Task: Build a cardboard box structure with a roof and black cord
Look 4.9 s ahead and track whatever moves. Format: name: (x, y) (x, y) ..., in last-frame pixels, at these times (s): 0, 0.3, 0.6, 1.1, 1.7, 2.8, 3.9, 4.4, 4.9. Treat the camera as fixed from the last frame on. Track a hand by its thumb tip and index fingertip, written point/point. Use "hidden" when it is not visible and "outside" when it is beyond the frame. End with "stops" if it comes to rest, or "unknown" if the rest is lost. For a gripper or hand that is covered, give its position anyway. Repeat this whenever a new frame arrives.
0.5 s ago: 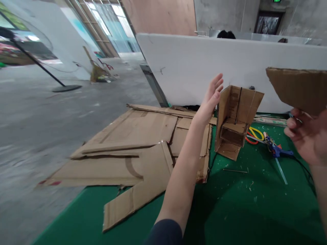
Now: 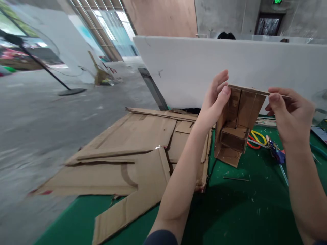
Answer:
small rectangular cardboard roof panel: (254, 91) (260, 91) (266, 90) (263, 91) (263, 88) (250, 88) (242, 86) (238, 75) (234, 73)
left hand: (229, 85)/(233, 74) (226, 83)/(230, 78) (219, 79)/(224, 73) (222, 77)/(213, 59) (225, 69)/(229, 73) unknown
right hand: (270, 92)/(268, 90) (275, 93)/(270, 90) (279, 96)/(278, 87) (269, 103)/(276, 87) (267, 96)/(274, 86) (262, 94)/(262, 90) (256, 102)/(258, 94) (232, 121)/(229, 107) (258, 104)/(264, 81)

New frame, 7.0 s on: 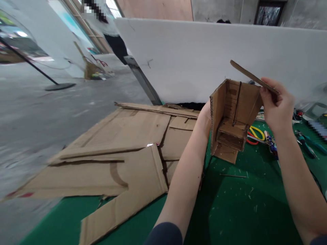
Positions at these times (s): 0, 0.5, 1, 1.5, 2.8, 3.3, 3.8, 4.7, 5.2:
open cardboard box structure: (233, 123) (233, 123) (233, 123) (233, 123) (233, 123) (233, 123) (233, 123) (214, 130) (201, 157)
small rectangular cardboard roof panel: (253, 78) (254, 76) (253, 76) (254, 76) (253, 77) (252, 78) (252, 78) (254, 90) (254, 105)
black cord: (240, 90) (233, 84) (229, 80) (225, 74) (224, 68) (213, 88) (188, 217) stops
right hand: (261, 89)/(259, 81) (263, 88)/(258, 87) (263, 89)/(258, 87) (262, 89)/(257, 88) (261, 88)/(257, 87) (262, 90)/(258, 88) (262, 89)/(257, 85) (261, 95)/(256, 94) (258, 108)/(262, 115)

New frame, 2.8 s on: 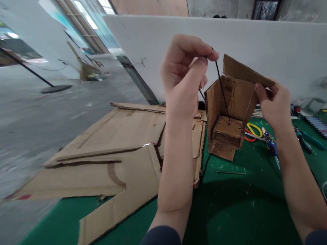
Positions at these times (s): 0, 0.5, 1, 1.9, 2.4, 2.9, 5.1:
open cardboard box structure: (229, 119) (229, 119) (228, 120) (210, 128) (198, 156) (204, 158) (217, 151)
small rectangular cardboard roof panel: (247, 73) (246, 74) (246, 74) (249, 86) (250, 102) (260, 122) (279, 137)
black cord: (216, 64) (207, 85) (186, 214) stops
left hand: (206, 57)/(208, 54) (189, 86)/(197, 84) (218, 128)/(213, 116) (206, 106)/(205, 108) (208, 132)/(205, 131) (215, 135)/(216, 135) (220, 127)/(225, 122)
right hand: (255, 84)/(251, 83) (256, 86)/(252, 84) (257, 85)/(252, 81) (256, 91)/(252, 91) (254, 104)/(258, 111) (261, 129)/(260, 126) (282, 151)/(282, 146)

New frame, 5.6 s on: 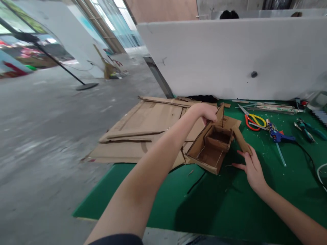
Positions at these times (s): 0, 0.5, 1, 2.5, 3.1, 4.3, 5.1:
open cardboard box structure: (216, 142) (226, 154) (229, 155) (228, 158) (229, 168) stops
small rectangular cardboard roof panel: (242, 142) (254, 129) hidden (258, 125) (240, 118) (233, 120) (232, 118)
left hand: (213, 123)/(212, 124) (224, 133)/(220, 134) (225, 129)/(217, 137) (220, 131)/(222, 131) (233, 114)/(235, 105) (228, 109)/(232, 114) (228, 113)/(227, 116)
right hand: (248, 151)/(246, 142) (262, 139)/(260, 133) unknown

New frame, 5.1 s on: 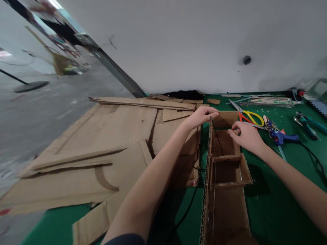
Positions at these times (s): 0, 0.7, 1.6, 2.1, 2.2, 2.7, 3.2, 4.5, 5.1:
left hand: (220, 115)/(219, 118) (219, 112)/(210, 119) (218, 116)/(222, 110) (215, 111)/(222, 110) (214, 110)/(222, 109) (215, 112)/(221, 108) (213, 108)/(219, 112) (214, 114)/(218, 117) (213, 114)/(217, 116)
right hand: (229, 131)/(233, 134) (215, 132)/(217, 137) (213, 128)/(212, 132) (214, 130)/(213, 132) (214, 130)/(213, 133) (214, 128)/(213, 131) (213, 128)/(212, 131) (213, 127)/(209, 128) (212, 126)/(209, 128)

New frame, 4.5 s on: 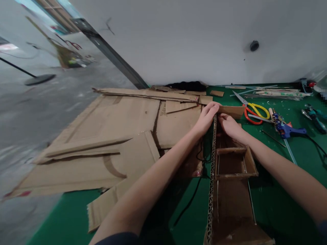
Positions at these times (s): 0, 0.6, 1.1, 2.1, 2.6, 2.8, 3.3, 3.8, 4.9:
left hand: (218, 105)/(222, 109) (216, 105)/(221, 107) (216, 104)/(221, 108) (217, 104)/(222, 109) (217, 103)/(220, 113) (216, 103)/(220, 113) (216, 103)/(219, 114) (216, 103)/(217, 114) (215, 104)/(217, 110)
right hand: (216, 118)/(212, 119) (215, 118)/(212, 119) (216, 118)/(213, 119) (216, 118)/(215, 120) (225, 115)/(227, 121) (233, 132)/(233, 132) (229, 204)/(234, 213) (222, 209)/(236, 218) unknown

